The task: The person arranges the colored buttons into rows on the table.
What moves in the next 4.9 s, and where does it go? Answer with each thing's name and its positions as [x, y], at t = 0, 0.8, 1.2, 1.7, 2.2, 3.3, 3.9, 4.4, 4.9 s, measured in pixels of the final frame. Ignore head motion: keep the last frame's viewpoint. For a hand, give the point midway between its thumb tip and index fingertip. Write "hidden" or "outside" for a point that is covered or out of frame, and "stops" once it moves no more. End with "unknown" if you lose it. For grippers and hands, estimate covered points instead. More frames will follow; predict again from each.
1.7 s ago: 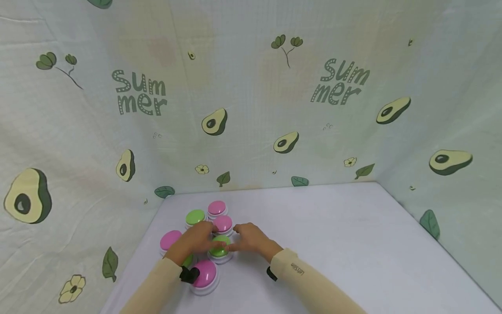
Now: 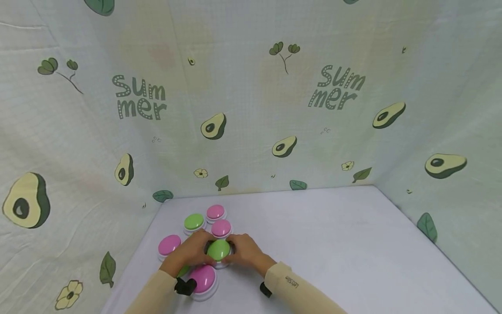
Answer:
green button with white base: [219, 250] [230, 245] [239, 240] [253, 231] [267, 222] [273, 215] stops
left hand: [217, 258] [227, 250] [236, 245] [249, 236] [263, 226] [268, 220] stops
right hand: [222, 257] [234, 251] [243, 246] [257, 235] [273, 226] [278, 219] stops

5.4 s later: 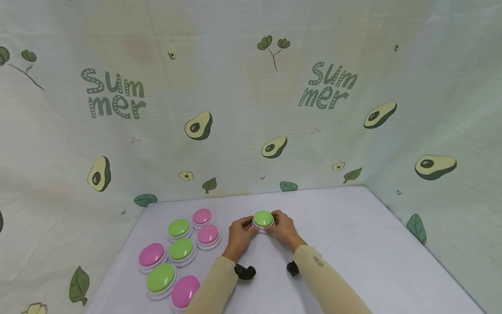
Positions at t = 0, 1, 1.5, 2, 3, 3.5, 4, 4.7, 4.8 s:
bright pink button with white base: [186, 291] [186, 291] [186, 291] [188, 293] [187, 292] [195, 284] [206, 273] [225, 259] [229, 257]
left hand: [257, 226] [241, 259] [210, 281] [190, 296] [181, 298] [189, 290] [201, 276] [221, 264] [224, 261]
right hand: [270, 224] [257, 224] [225, 259] [202, 285] [193, 297] [200, 288] [210, 276] [229, 264] [232, 261]

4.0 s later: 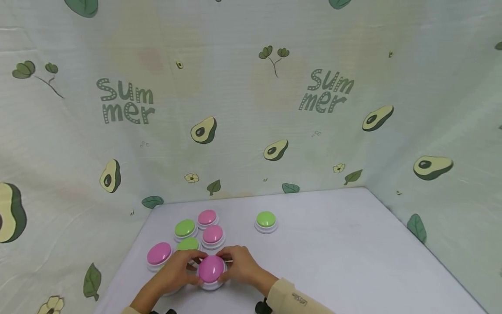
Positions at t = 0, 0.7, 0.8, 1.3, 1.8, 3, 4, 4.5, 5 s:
bright pink button with white base: [211, 270] [230, 257] [233, 255] [253, 243] [267, 239] [287, 230] [293, 219] stops
left hand: [207, 274] [226, 262] [229, 260] [248, 248] [263, 244] [282, 234] [287, 226] stops
right hand: [215, 274] [233, 262] [236, 259] [254, 247] [269, 243] [291, 233] [299, 223] stops

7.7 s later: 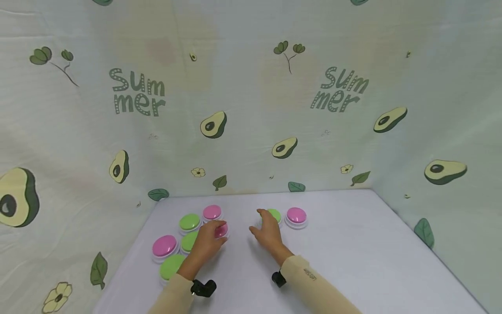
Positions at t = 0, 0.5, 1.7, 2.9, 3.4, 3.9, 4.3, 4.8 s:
light pink button with white base: [220, 231] [218, 230] [217, 231] [231, 228] [245, 231] [260, 234] [276, 234] [296, 233]
left hand: [226, 234] [209, 234] [213, 237] [226, 232] [240, 236] [256, 240] [271, 240] [290, 240]
right hand: [255, 221] [230, 235] [223, 236] [236, 232] [250, 235] [266, 240] [282, 240] [303, 237]

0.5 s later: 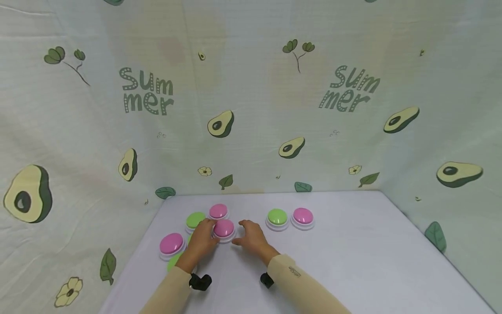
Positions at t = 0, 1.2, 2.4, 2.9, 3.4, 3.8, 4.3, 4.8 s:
light pink button with white base: [224, 229] [224, 230] [238, 228] [251, 230] [266, 234] [282, 235] [302, 234] [320, 233]
left hand: [216, 233] [219, 236] [232, 232] [246, 235] [262, 240] [277, 240] [297, 240] [315, 243]
right hand: [236, 235] [229, 235] [243, 231] [256, 235] [272, 240] [288, 241] [309, 239] [327, 237]

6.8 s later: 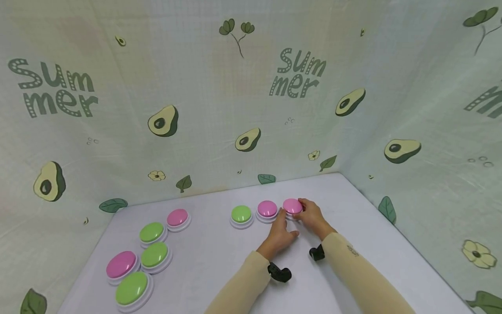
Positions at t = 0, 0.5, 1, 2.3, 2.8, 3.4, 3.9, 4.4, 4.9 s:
left hand: [294, 223] [295, 222] [293, 223] [289, 236] [262, 243] [207, 243] [161, 249] [150, 261] [157, 265]
right hand: [300, 209] [299, 209] [299, 209] [300, 212] [287, 211] [219, 229] [185, 248] [176, 257] [176, 258]

